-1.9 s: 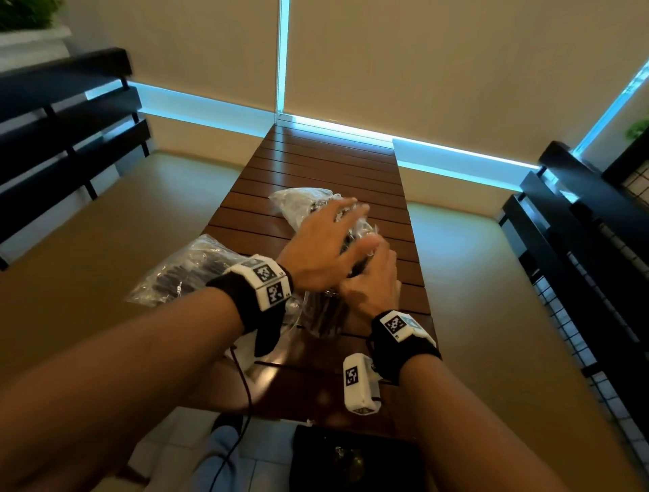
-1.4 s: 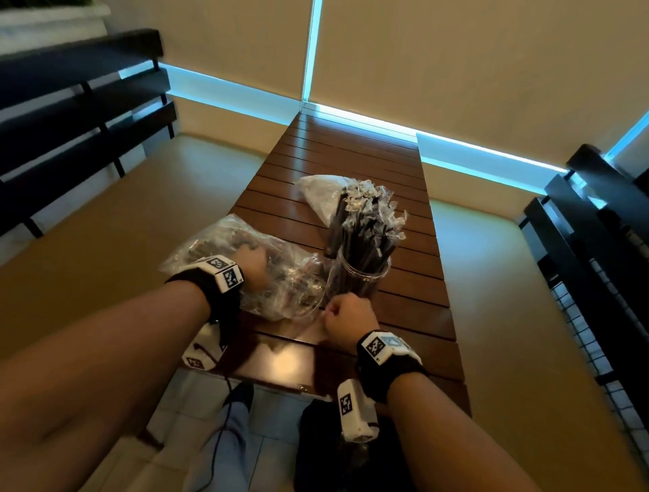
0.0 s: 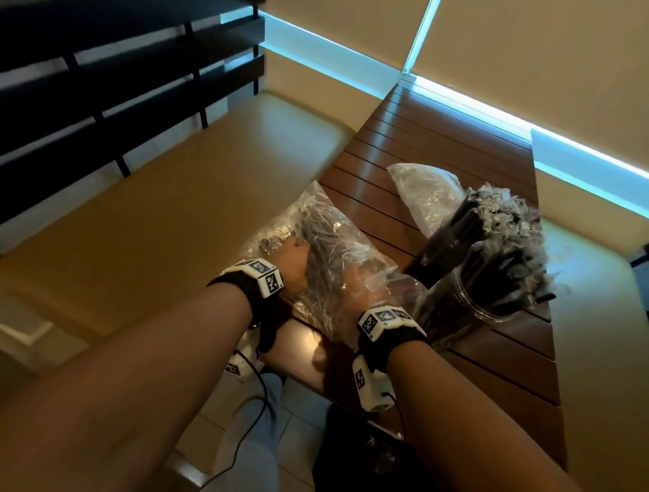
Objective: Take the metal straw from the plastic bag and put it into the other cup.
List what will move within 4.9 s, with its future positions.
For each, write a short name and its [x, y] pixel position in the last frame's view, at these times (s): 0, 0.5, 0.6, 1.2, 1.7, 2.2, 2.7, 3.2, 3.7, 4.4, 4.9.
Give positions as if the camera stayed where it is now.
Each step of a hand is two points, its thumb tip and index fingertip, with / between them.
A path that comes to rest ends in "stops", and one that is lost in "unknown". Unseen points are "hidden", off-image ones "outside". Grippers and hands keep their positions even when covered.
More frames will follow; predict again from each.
clear plastic bag of straws: [324, 254] [324, 253] [324, 253] [326, 257] [329, 259] [333, 251] [346, 244] stops
bundle of wrapped dark straws: hidden hidden hidden [339, 276] [350, 273] [447, 298] [434, 309] [463, 328] [613, 295] [623, 103] outside
single wrapped dark straw: hidden hidden hidden hidden hidden [426, 404] [411, 410] [425, 366] [425, 370] [408, 354] [408, 354]
left hand: [301, 279]/[305, 254] [323, 303]/[304, 250] [324, 302]/[305, 247] [327, 301]/[306, 251] [322, 297]/[304, 250] [339, 288]/[317, 255] [395, 401]/[426, 391] [408, 342]/[401, 339] [416, 342]/[409, 337] outside outside
right hand: [346, 311]/[358, 279] [348, 313]/[357, 302] [344, 317]/[356, 284] [354, 317]/[363, 284] [355, 309]/[372, 296] [486, 330]/[491, 332] [451, 341]/[459, 342] [499, 365]/[512, 369] outside [515, 258]/[538, 209] outside

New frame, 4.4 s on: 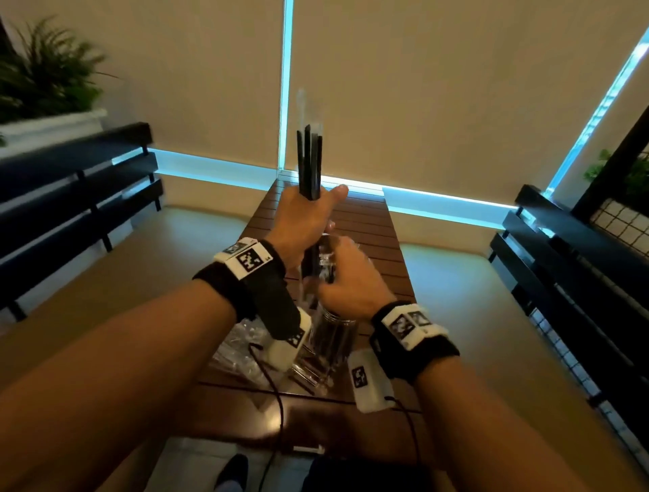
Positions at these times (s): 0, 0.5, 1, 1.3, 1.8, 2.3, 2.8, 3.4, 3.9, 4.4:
clear plastic bag of straws: [238, 350] [238, 350] [238, 350] [238, 350] [238, 350] [238, 350] [238, 350] [240, 325] [232, 322] [233, 320]
bundle of wrapped dark straws: [309, 193] [340, 226] [317, 223] [330, 221] [338, 270] [345, 296] hidden hidden hidden hidden
left hand: [346, 185]/[328, 204] [350, 227]/[345, 240] [347, 212]/[331, 228] [358, 211]/[343, 225] [368, 271]/[344, 269] [385, 259]/[381, 224] [369, 301]/[360, 264] [248, 334]/[246, 308] [242, 355]/[245, 327] [241, 349]/[243, 308]
right hand: [306, 275]/[311, 246] [335, 139]/[309, 158] [315, 323]/[353, 284] [318, 305]/[342, 283] [328, 308]/[355, 282] [325, 307]/[351, 282] [330, 302]/[349, 277] [305, 370]/[301, 356] [274, 356]/[280, 352] [275, 351]/[279, 349]

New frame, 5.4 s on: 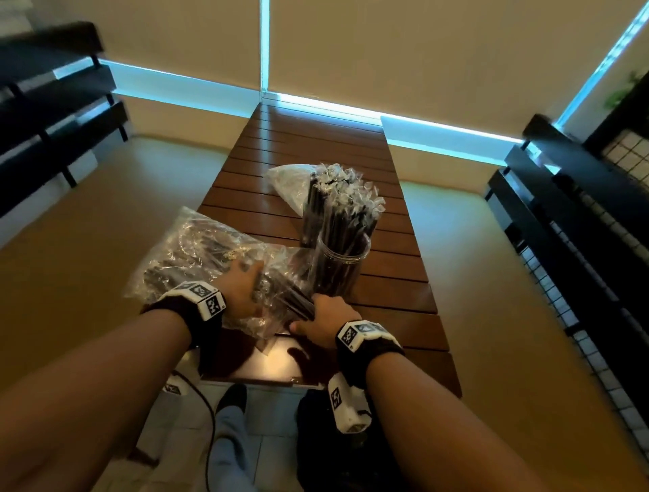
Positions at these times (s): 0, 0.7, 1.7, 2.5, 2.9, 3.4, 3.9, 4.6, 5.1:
clear plastic bag of straws: [218, 266] [214, 265] [213, 266] [203, 247] stops
bundle of wrapped dark straws: [289, 292] [278, 285] [343, 269] [280, 23] outside [333, 112] [344, 140] [311, 111] [335, 192]
left hand: [264, 311]/[261, 258] [262, 304]/[259, 256] [266, 297]/[253, 272] [347, 16]/[326, 57] outside/[370, 22] [343, 145]/[316, 156] [379, 165]/[348, 167] [353, 98]/[336, 129] [365, 189]/[350, 208]
right hand: [289, 326]/[310, 312] [303, 308]/[304, 296] [391, 279]/[407, 281] [287, 167]/[313, 152] [301, 198]/[321, 207] outside outside [322, 253]/[358, 216] [331, 237]/[359, 215]

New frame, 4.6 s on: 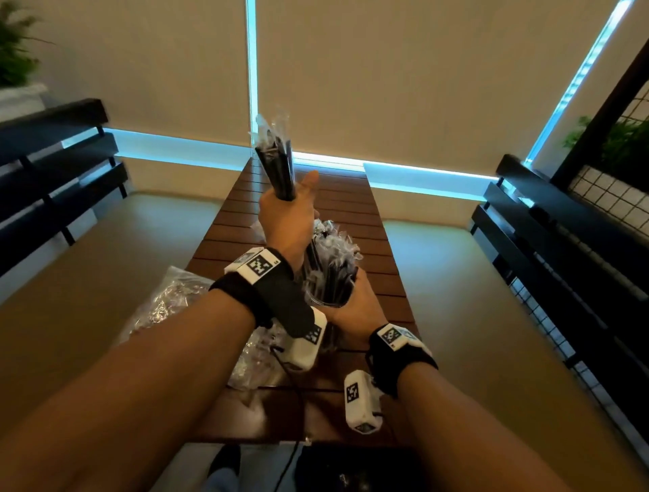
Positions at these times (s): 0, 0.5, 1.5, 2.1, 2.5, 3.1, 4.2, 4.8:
clear plastic bag of straws: [177, 304] [177, 304] [177, 304] [228, 333] [201, 324] [198, 325] [201, 331] [218, 330]
bundle of wrapped dark straws: [282, 183] [312, 246] hidden hidden hidden hidden hidden hidden
bundle of wrapped dark straws: hidden hidden hidden hidden hidden [218, 320] [250, 315] [293, 230]
left hand: [318, 170]/[305, 196] [339, 242]/[327, 259] [358, 260]/[345, 231] [232, 294]/[226, 266] [200, 361]/[198, 306] [185, 355]/[190, 341] [187, 361]/[191, 337] [210, 329]/[211, 286]
right hand: [301, 305]/[337, 265] [311, 288]/[338, 264] [315, 286]/[331, 265] [285, 356]/[285, 359] [260, 339]/[263, 342] [242, 347]/[244, 330] [261, 326]/[270, 323] [311, 260]/[327, 261]

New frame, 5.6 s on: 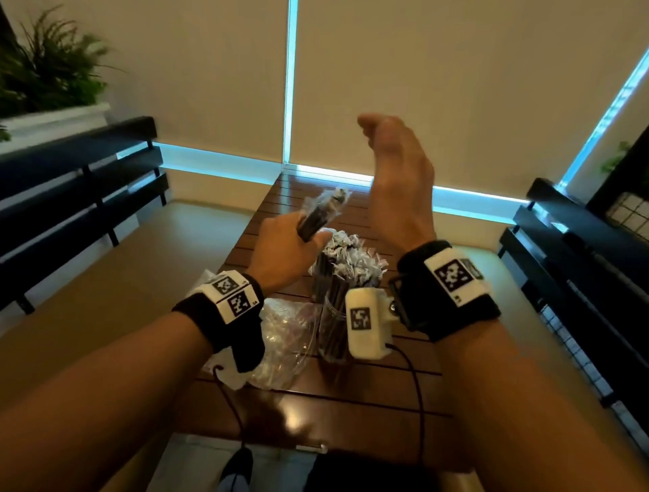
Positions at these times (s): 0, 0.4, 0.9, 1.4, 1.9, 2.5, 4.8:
clear plastic bag of straws: [274, 340] [274, 340] [274, 340] [274, 340] [274, 340] [274, 340] [219, 322]
bundle of wrapped dark straws: [314, 221] [306, 212] [331, 215] [341, 264] hidden hidden hidden
left hand: [331, 229]/[306, 245] [342, 195]/[326, 216] [361, 204]/[348, 224] [369, 263]/[339, 263] [368, 280]/[357, 252] [369, 269]/[367, 241] [217, 364]/[210, 320]
right hand: [383, 130]/[356, 123] [370, 222]/[390, 200] [330, 301]/[362, 281] [333, 300]/[355, 285] [332, 307]/[352, 293] [325, 349]/[351, 339] unknown

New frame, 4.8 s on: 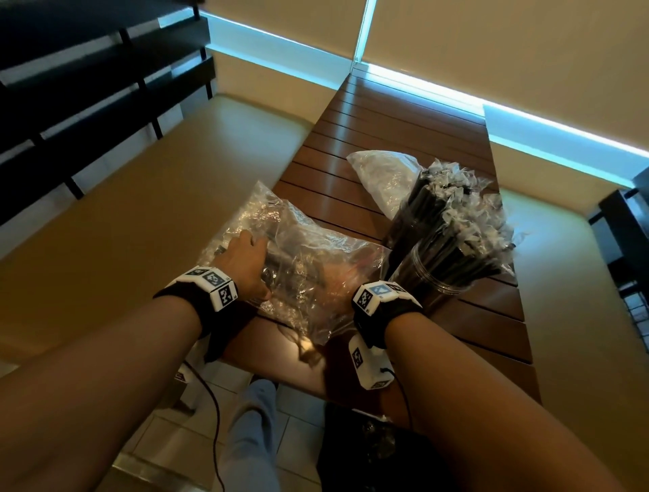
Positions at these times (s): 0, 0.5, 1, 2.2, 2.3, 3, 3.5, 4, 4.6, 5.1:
clear plastic bag of straws: [289, 264] [298, 270] [355, 261] [355, 261] [355, 261] [355, 261] [355, 261] [355, 261] [355, 261] [301, 258]
bundle of wrapped dark straws: hidden [350, 268] [474, 188] [462, 117] [455, 149] [459, 215] hidden hidden hidden hidden
left hand: [270, 299]/[264, 246] [270, 292]/[270, 248] [338, 248]/[341, 206] [521, 92]/[493, 128] [509, 129]/[480, 167] [500, 219]/[460, 231] [539, 219]/[537, 179] [524, 255]/[507, 214] [406, 169]/[404, 168] [252, 283]/[255, 269]

